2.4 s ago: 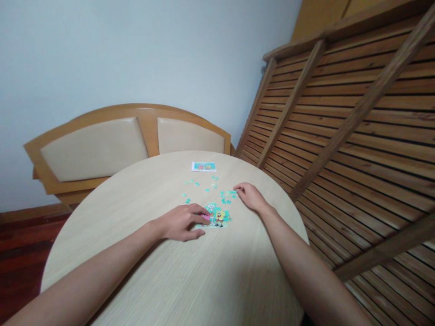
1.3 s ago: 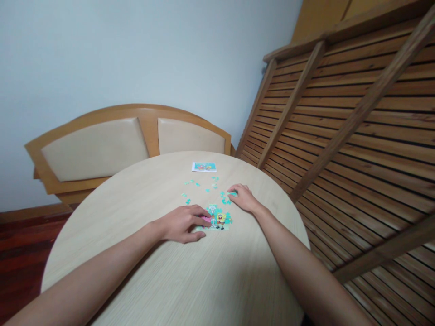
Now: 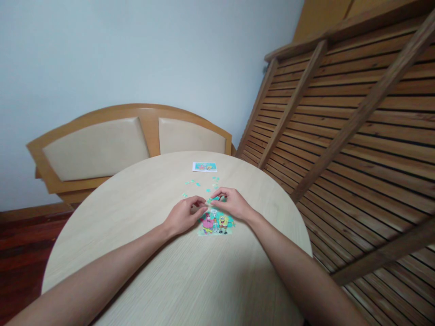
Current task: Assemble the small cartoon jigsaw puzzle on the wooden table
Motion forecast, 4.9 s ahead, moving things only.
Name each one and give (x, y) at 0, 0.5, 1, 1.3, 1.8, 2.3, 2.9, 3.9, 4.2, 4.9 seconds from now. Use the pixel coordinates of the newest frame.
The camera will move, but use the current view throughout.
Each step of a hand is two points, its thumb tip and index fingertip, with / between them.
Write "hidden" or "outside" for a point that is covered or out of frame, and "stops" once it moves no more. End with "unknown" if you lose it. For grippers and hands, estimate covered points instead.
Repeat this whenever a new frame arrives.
small turquoise puzzle piece: (208, 202) (204, 206) (205, 208) (204, 208) (204, 211) (204, 213) (204, 214) (204, 215) hidden hidden
left hand: (207, 208)/(206, 205) (205, 208)/(204, 210) (204, 209)/(203, 213) (201, 209)/(201, 210) (202, 209)/(206, 210) (203, 209)/(206, 211) (203, 210)/(206, 212) (203, 213)/(205, 215) (204, 214)/(205, 216) (200, 218)/(206, 217)
right hand: (211, 203)/(211, 199) (216, 198)/(212, 198) (229, 193)/(227, 192) (214, 216)/(212, 209) (209, 223)/(206, 212) (208, 223)/(207, 213) (209, 223)/(208, 214) (209, 223)/(208, 214) (209, 223)/(210, 213) (208, 219)/(206, 203)

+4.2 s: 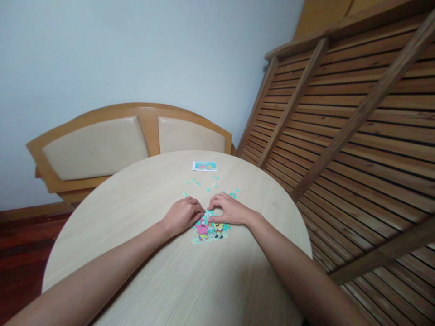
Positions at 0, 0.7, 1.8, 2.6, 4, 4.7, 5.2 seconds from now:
partly assembled cartoon puzzle: (211, 225) (210, 225) (209, 225) (209, 225) (211, 216) stops
small turquoise puzzle piece: hidden hidden hidden (221, 182) (220, 203) (218, 205) (217, 205)
left hand: (204, 213)/(205, 215) (200, 217)/(206, 216) (185, 204)/(189, 202) (193, 213)/(198, 207) (202, 232)/(212, 215) (202, 232)/(213, 215) (200, 220)/(207, 207)
right hand: (209, 222)/(209, 213) (208, 218)/(206, 203) (218, 185)/(215, 184) (224, 184)/(220, 177) (219, 204)/(218, 204) (218, 205)/(217, 206) (218, 207)/(217, 208)

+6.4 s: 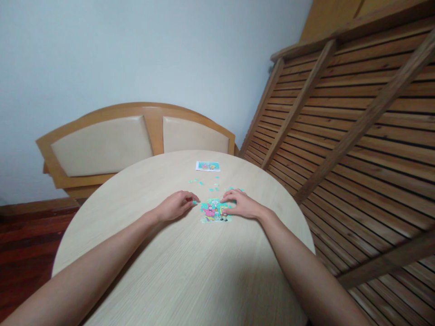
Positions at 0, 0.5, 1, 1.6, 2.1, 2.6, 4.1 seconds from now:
small turquoise puzzle piece: (195, 202) (200, 206) (202, 209) (203, 212) (203, 212) (204, 212) hidden
left hand: (194, 204)/(199, 203) (200, 206)/(198, 206) (203, 210)/(203, 211) (205, 212)/(205, 214) (203, 212)/(204, 213) (203, 211)/(205, 212) (190, 197)/(194, 195)
right hand: (222, 214)/(220, 205) (222, 214)/(220, 205) (221, 213)/(220, 204) (213, 222)/(207, 208) stops

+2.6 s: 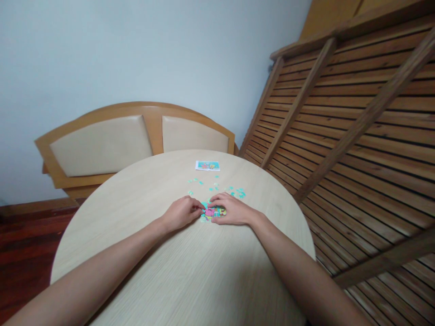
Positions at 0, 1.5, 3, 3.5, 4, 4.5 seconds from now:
small turquoise puzzle piece: (191, 193) (191, 193) (199, 201) (199, 205) stops
left hand: (202, 211)/(205, 211) (189, 197)/(194, 195) (198, 199)/(201, 195) (195, 206)/(202, 197) (197, 205)/(201, 206) (198, 202)/(201, 205)

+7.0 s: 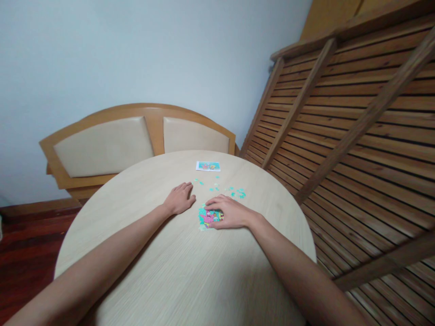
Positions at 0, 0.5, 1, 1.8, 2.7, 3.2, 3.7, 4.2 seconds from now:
small turquoise puzzle piece: (192, 185) (202, 201) (203, 203) hidden hidden hidden hidden hidden
left hand: (195, 196)/(194, 187) (198, 201)/(203, 202) (201, 203)/(202, 202) (208, 222)/(216, 215) (209, 221)/(216, 212) (209, 221)/(216, 212) (205, 216)/(212, 208) (201, 211)/(210, 205)
right hand: (209, 228)/(203, 212) (212, 224)/(207, 211) (222, 203)/(219, 197) (233, 197)/(227, 194) (231, 195)/(229, 188) (227, 191)/(227, 190) (226, 193)/(226, 192) (228, 197)/(225, 198)

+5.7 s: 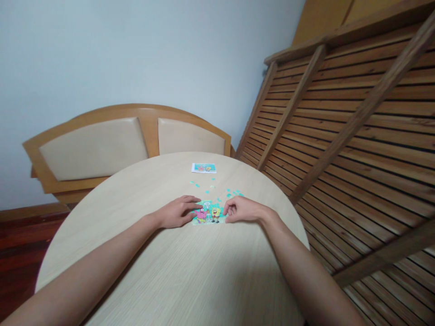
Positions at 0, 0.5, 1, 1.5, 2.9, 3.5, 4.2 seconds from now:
small turquoise puzzle piece: (237, 192) (237, 192) (237, 192) (233, 194) (233, 198) (232, 195) (232, 200)
right hand: (226, 223)/(224, 217) (225, 221)/(225, 219) (237, 194)/(235, 194) (232, 196)/(232, 195) (235, 200)/(233, 198) (234, 197)/(231, 197) (231, 200)/(231, 200)

